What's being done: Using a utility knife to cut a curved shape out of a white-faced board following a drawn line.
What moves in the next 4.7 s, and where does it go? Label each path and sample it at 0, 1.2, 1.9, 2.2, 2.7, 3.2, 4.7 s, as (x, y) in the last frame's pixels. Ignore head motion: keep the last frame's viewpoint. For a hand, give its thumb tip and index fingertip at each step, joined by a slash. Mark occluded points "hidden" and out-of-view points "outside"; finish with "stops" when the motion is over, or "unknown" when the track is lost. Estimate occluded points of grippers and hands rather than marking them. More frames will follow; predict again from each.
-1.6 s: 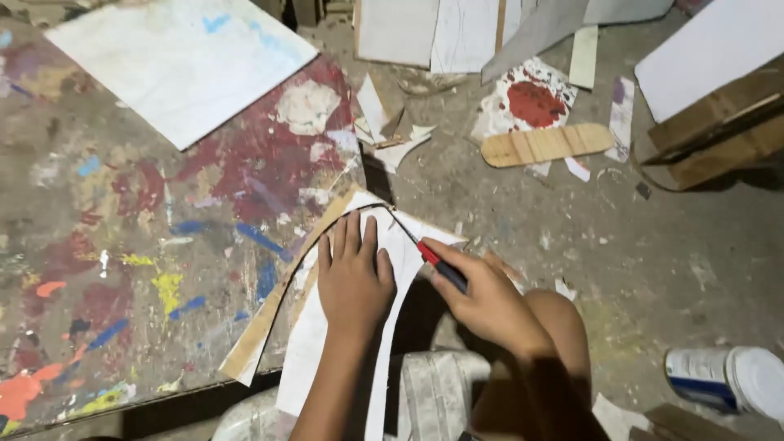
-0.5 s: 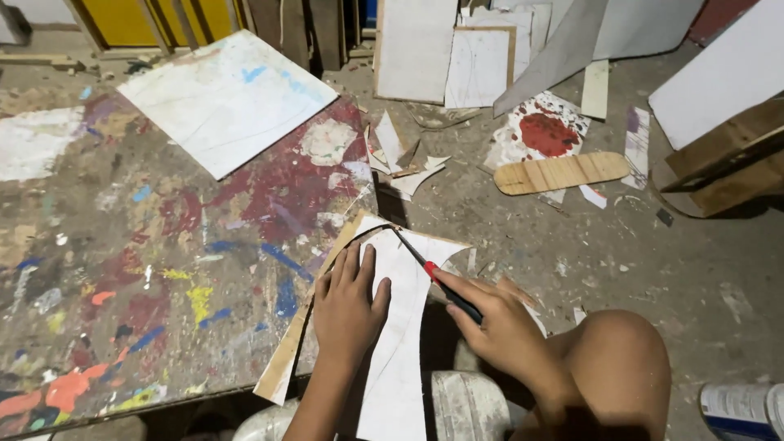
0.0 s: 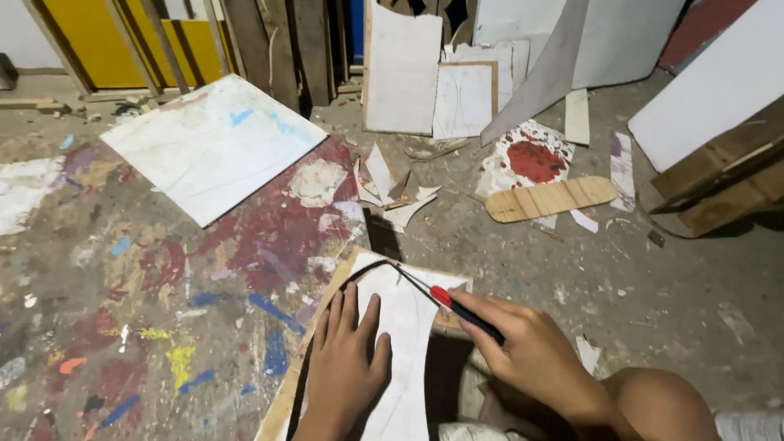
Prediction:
red and black handled saw knife: (441, 295) (436, 314) (432, 321) (424, 317) (431, 308) (442, 313) (445, 325)
white-faced board with curved edges: (394, 349) (388, 364) (381, 351) (376, 347) (377, 351) (375, 351) (344, 351)
long curved tan and white offcut strip: (309, 349) (310, 338) (315, 317) (315, 319) (304, 319) (306, 320) (284, 318)
left hand: (386, 336)/(378, 296) (394, 331)/(386, 288) (387, 329)/(380, 286) (384, 320)/(379, 284) (416, 336)/(389, 281) (416, 335)/(390, 284) (391, 316)/(378, 274)
right hand: (465, 327)/(450, 293) (448, 362)/(434, 322) (438, 358)/(440, 313) (432, 358)/(428, 308) (442, 347)/(431, 302) (472, 357)/(442, 311) (474, 363)/(450, 321)

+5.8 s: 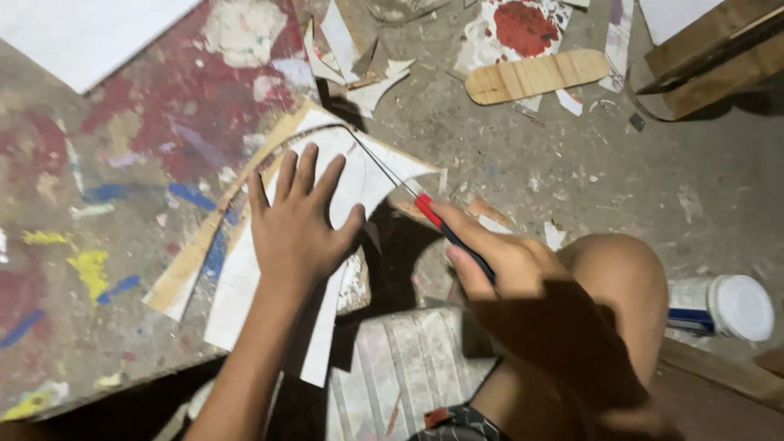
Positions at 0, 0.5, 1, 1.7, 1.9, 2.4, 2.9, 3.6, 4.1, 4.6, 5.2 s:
red and black handled saw knife: (428, 208) (425, 209) (413, 212) (401, 204) (462, 254) (460, 234) (418, 212) (423, 204) (402, 191) (384, 183) (390, 214)
left hand: (360, 208)/(341, 157) (373, 212)/(337, 156) (373, 213)/(337, 160) (372, 215)/(338, 159) (373, 211)/(335, 156) (373, 211)/(337, 159) (373, 215)/(335, 159) (374, 209)/(332, 154) (375, 210)/(335, 156) (373, 222)/(337, 159) (373, 213)/(331, 160)
right hand: (459, 252)/(433, 201) (460, 257)/(435, 211) (446, 265)/(417, 220) (426, 250)/(400, 189) (509, 311)/(478, 266) (505, 304)/(481, 245) (450, 264)/(427, 208) (461, 251)/(430, 193) (432, 235)/(402, 186) (411, 222)/(386, 168) (417, 261)/(395, 197)

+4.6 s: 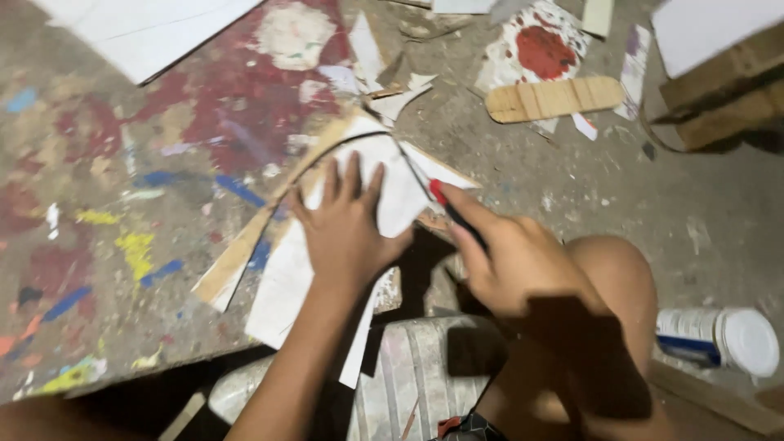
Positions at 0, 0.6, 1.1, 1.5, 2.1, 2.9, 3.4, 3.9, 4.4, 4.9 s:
red and black handled saw knife: (437, 192) (444, 222) (426, 195) (405, 182) (406, 177) (392, 159) (453, 202) (431, 201) (390, 165) (441, 209)
long curved tan and white offcut strip: (270, 206) (263, 215) stops
left hand: (412, 229)/(381, 167) (413, 221)/(375, 167) (415, 215)/(374, 164) (411, 221)/(375, 172) (411, 220)/(374, 171) (403, 219)/(372, 166) (410, 219)/(370, 162) (414, 212)/(372, 166) (413, 213)/(372, 167) (410, 221)/(373, 164)
right hand: (464, 231)/(437, 178) (471, 269)/(447, 206) (445, 237)/(424, 192) (417, 224)/(403, 182) (424, 210)/(409, 172) (404, 182)/(391, 151) (479, 246)/(467, 199) (430, 242)/(417, 201) (400, 196)/(390, 158) (466, 251)/(441, 196)

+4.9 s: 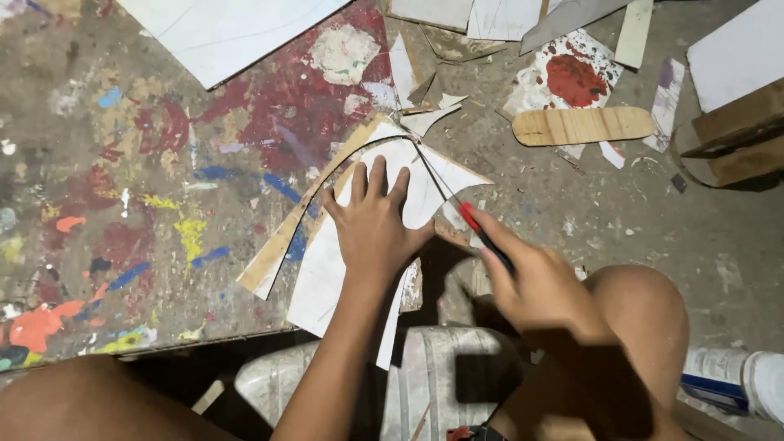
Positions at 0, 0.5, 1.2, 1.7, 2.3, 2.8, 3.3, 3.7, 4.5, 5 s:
red and black handled saw knife: (468, 216) (438, 194) (422, 158) (458, 217) (442, 192) (423, 155) (479, 238) (416, 144) (485, 226) (421, 143)
left hand: (436, 227)/(407, 171) (437, 213)/(406, 168) (438, 210)/(408, 171) (439, 214)/(404, 168) (435, 211)/(406, 167) (433, 208)/(407, 168) (441, 212)/(407, 169) (419, 216)/(408, 172) (443, 217)/(414, 172) (437, 217)/(414, 174)
right hand: (489, 255)/(469, 204) (447, 238)/(434, 187) (426, 182)/(419, 153) (474, 264)/(465, 221) (453, 231)/(445, 188) (428, 179)/(423, 150) (494, 290)/(481, 239) (420, 174)/(415, 145) (508, 278)/(493, 219) (420, 160)/(417, 145)

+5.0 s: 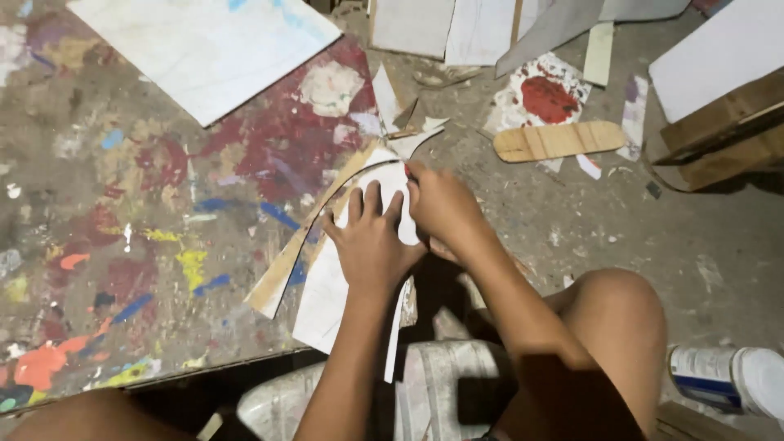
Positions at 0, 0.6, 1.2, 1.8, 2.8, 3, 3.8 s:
red and black handled saw knife: (407, 169) (447, 237) (422, 198) (418, 202) (413, 208) (414, 209) (421, 215)
white-faced board with curved edges: (368, 263) (369, 261) (367, 286) (366, 285) (400, 274) (400, 275) (406, 280)
long curved tan and white offcut strip: (304, 227) (307, 223) (303, 244) (301, 249) (332, 259) (329, 264) (332, 268)
left hand: (426, 237)/(403, 197) (434, 236)/(400, 197) (429, 263)/(395, 222) (418, 278)/(397, 219) (439, 288)/(413, 218) (440, 286)/(411, 218) (417, 264)/(403, 216)
right hand: (408, 184)/(404, 170) (459, 276)/(449, 242) (425, 219)/(417, 187) (418, 231)/(417, 195) (422, 245)/(417, 208) (424, 245)/(421, 210) (420, 246)/(423, 219)

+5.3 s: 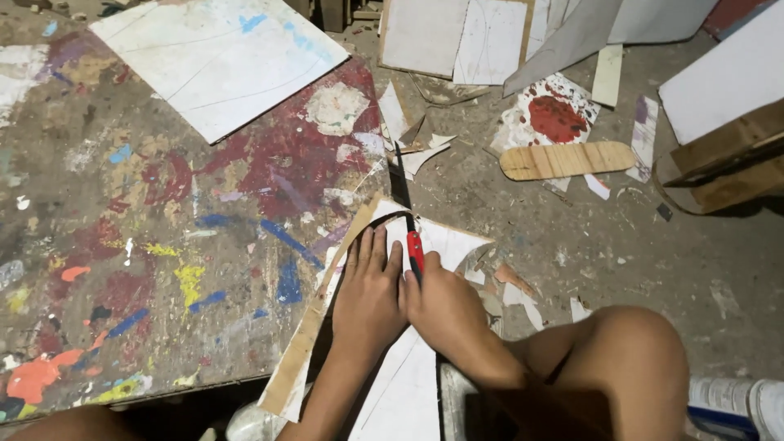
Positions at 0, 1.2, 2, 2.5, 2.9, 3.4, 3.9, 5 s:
red and black handled saw knife: (414, 246) (416, 266) (432, 253) (418, 264) (407, 273) (394, 318) (513, 371) (432, 296)
white-faced board with curved edges: (398, 325) (401, 328) (402, 329) (390, 326) (392, 333) (388, 327) (393, 315) (393, 308)
long curved tan and white offcut strip: (321, 300) (329, 307) (326, 299) (309, 287) (323, 298) (327, 305) (328, 306) (385, 283)
left hand: (403, 279)/(399, 244) (393, 261)/(371, 225) (364, 233)/(360, 213) (353, 227)/(342, 191) (362, 234)/(374, 221) (356, 233)/(366, 219) (340, 229)/(343, 211) (394, 205)/(394, 172)
right hand: (409, 274)/(424, 278) (414, 302)/(430, 298) (440, 275)/(438, 286) (411, 306)/(425, 298) (389, 317)/(412, 306) (377, 369)/(399, 359) (484, 360)/(497, 371) (401, 337)/(412, 312)

